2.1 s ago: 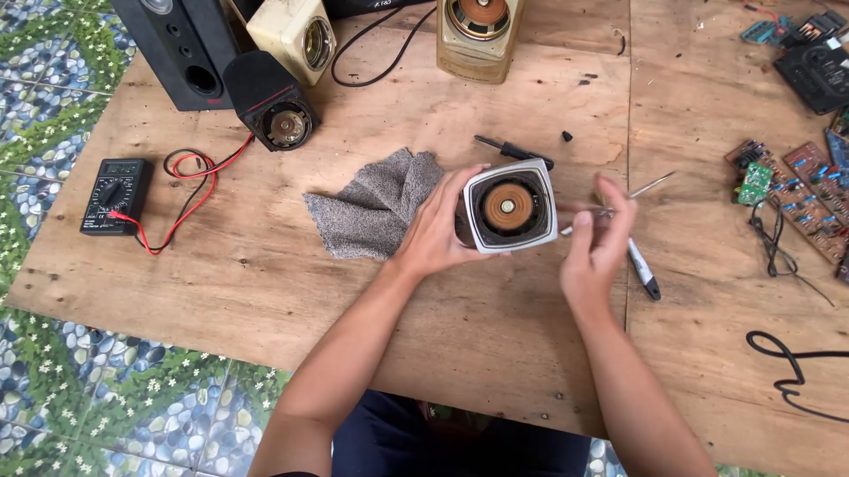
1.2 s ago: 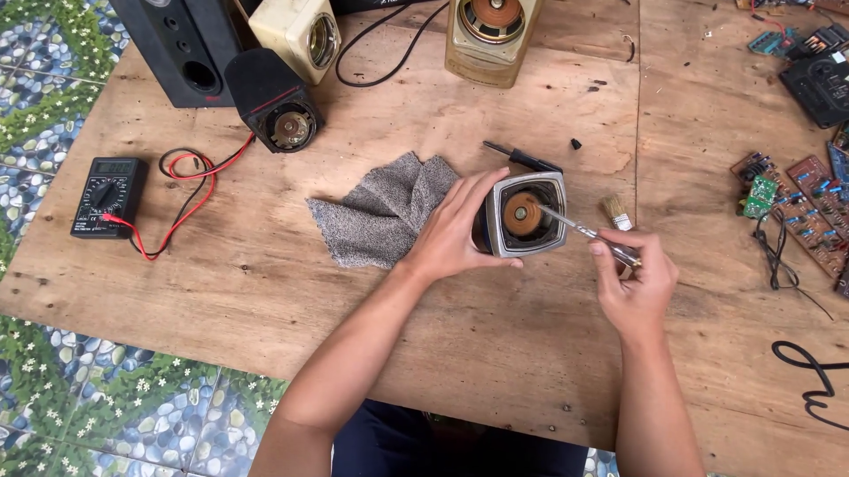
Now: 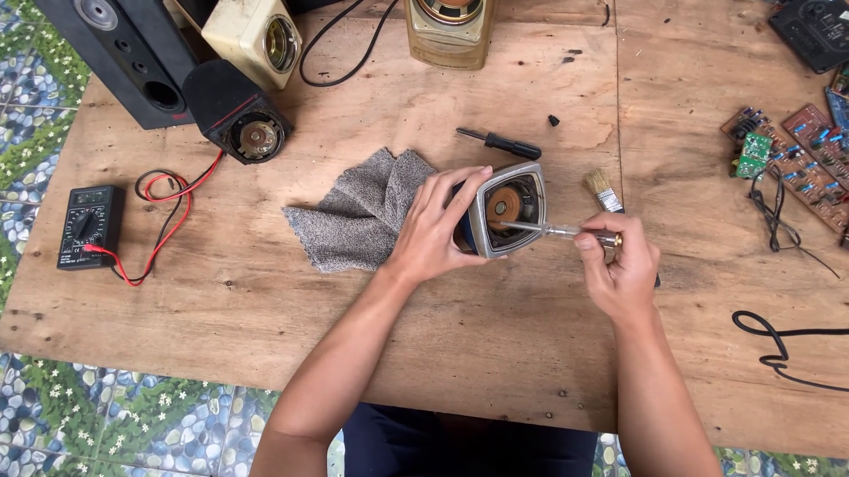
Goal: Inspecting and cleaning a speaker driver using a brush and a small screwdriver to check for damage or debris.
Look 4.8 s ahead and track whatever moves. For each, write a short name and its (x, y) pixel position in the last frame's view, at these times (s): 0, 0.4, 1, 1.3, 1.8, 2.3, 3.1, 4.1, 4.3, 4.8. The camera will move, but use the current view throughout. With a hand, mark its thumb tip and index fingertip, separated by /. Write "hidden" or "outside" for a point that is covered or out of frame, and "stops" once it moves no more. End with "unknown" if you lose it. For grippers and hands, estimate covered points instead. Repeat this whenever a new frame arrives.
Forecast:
clear-handled screwdriver: (560, 231) (586, 231) (581, 224) (584, 222) (564, 222) (564, 223) (573, 217) (554, 231) (567, 230) (571, 220)
left hand: (491, 259)/(488, 171) (492, 257)/(491, 170) (489, 257)/(494, 170) (489, 257)/(493, 170) (501, 265)/(481, 168) (497, 259)/(475, 163) stops
right hand: (585, 231)/(587, 227) (614, 229)/(617, 224) (611, 223)/(612, 225) (618, 226)/(620, 226) (586, 229)/(590, 225) (580, 226)/(589, 218) (595, 236)/(605, 225) (576, 237)/(577, 228) (601, 229)/(596, 222) (599, 225)/(596, 220)

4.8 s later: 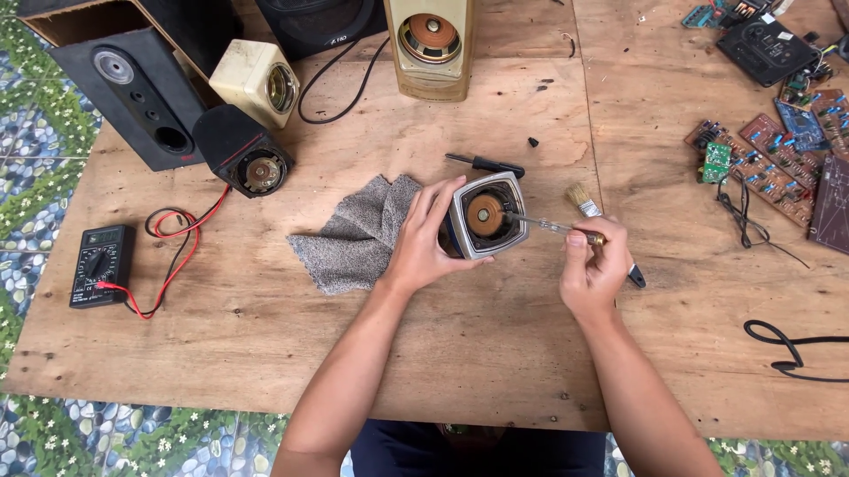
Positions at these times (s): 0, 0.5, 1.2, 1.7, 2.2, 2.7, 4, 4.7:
clear-handled screwdriver: (554, 228) (543, 227) (555, 232) (538, 228) (546, 240) (537, 229) (541, 242) (544, 219)
right hand: (579, 230)/(577, 226) (560, 238)/(564, 229) (579, 236)/(577, 232) (556, 236)/(557, 229) (568, 240)/(565, 236) (557, 239)/(556, 231) (564, 240)/(567, 235) (568, 224)/(567, 219)

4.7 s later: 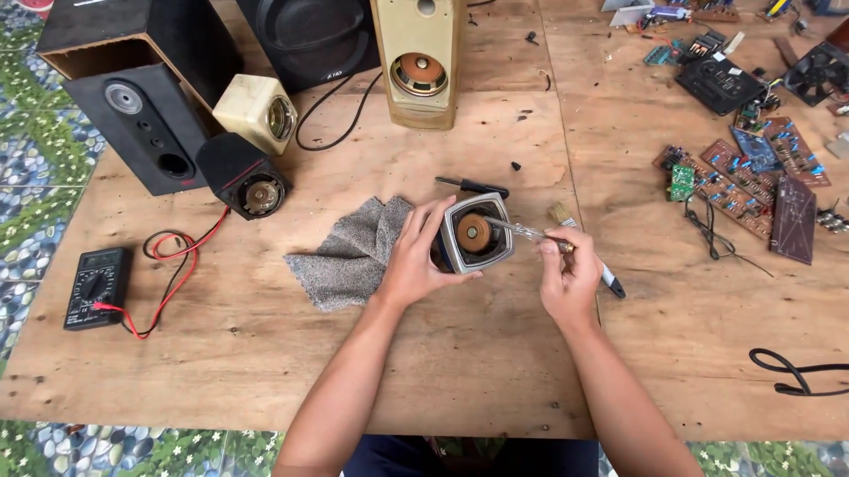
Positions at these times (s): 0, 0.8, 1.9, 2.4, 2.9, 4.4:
clear-handled screwdriver: (528, 233) (526, 243) (530, 237) (509, 272) stops
paintbrush with black and white handle: (576, 231) (576, 231) (576, 231) (586, 255) (538, 228) (532, 245)
left hand: (477, 278)/(455, 198) (477, 280)/(459, 202) (478, 266)/(439, 189) (475, 270)/(440, 193) (476, 282)/(452, 197) (474, 282)/(452, 200)
right hand: (550, 238)/(550, 234) (551, 239)/(550, 239) (531, 248)/(539, 240) (582, 259)/(593, 255) (515, 225)/(528, 210) (537, 252)/(540, 262)

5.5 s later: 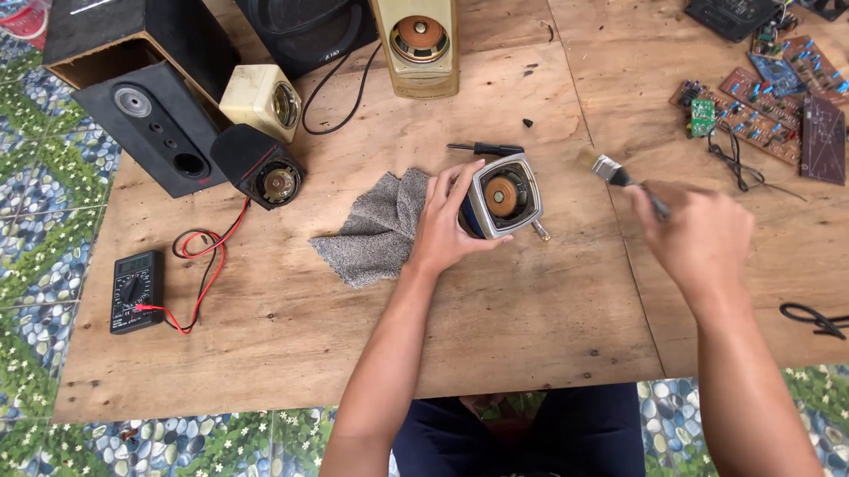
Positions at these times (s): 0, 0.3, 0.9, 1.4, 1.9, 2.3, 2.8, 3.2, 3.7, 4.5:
paintbrush with black and white handle: (627, 184) (598, 215) (577, 212) (538, 213) (556, 188) (551, 196) (605, 196) (610, 205) (619, 216) (625, 219)
left hand: (511, 240)/(482, 163) (513, 241)/(484, 163) (509, 243)/(485, 160) (507, 242)/(482, 158) (508, 241)/(476, 156) (507, 240)/(475, 157) (511, 243)/(481, 161) (509, 240)/(478, 159) (496, 224)/(457, 161) (479, 240)/(445, 156)
right hand: (632, 187)/(653, 212) (611, 227)/(607, 224) (587, 225)/(587, 223) (553, 221)/(551, 222) (567, 199)/(564, 202) (561, 203)/(566, 205) (615, 206)/(627, 221) (615, 216)/(628, 217) (626, 220)/(652, 203) (576, 277)/(575, 264)

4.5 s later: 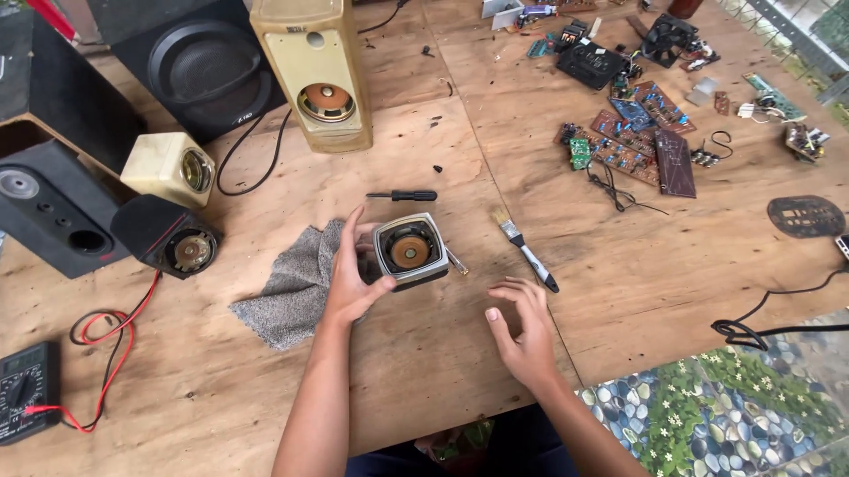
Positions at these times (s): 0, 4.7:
right hand: (490, 305)/(489, 293) outside

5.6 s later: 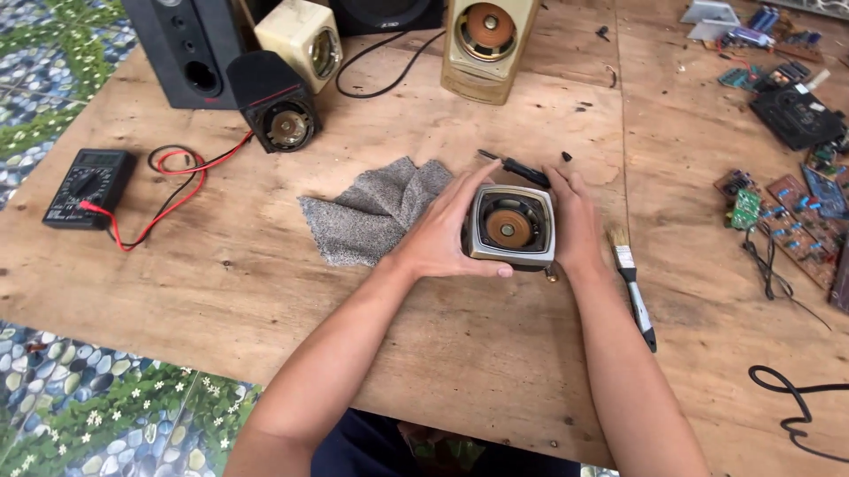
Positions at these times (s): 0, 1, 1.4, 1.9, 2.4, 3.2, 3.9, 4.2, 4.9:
black-handled screwdriver: (516, 168) (558, 228) (559, 225) (555, 224) (537, 217) (530, 222) (529, 227) (534, 223) (526, 225)
left hand: (511, 279)/(501, 158) (510, 273)/(501, 169) (510, 274)/(502, 174) stops
right hand: (545, 190)/(542, 163) (583, 230)/(593, 218) (582, 227)/(590, 218) (578, 226)/(587, 215) (555, 223)/(561, 212) (542, 227)/(551, 214) (542, 233)/(551, 221) (549, 228)/(557, 216) (542, 232)/(550, 221)

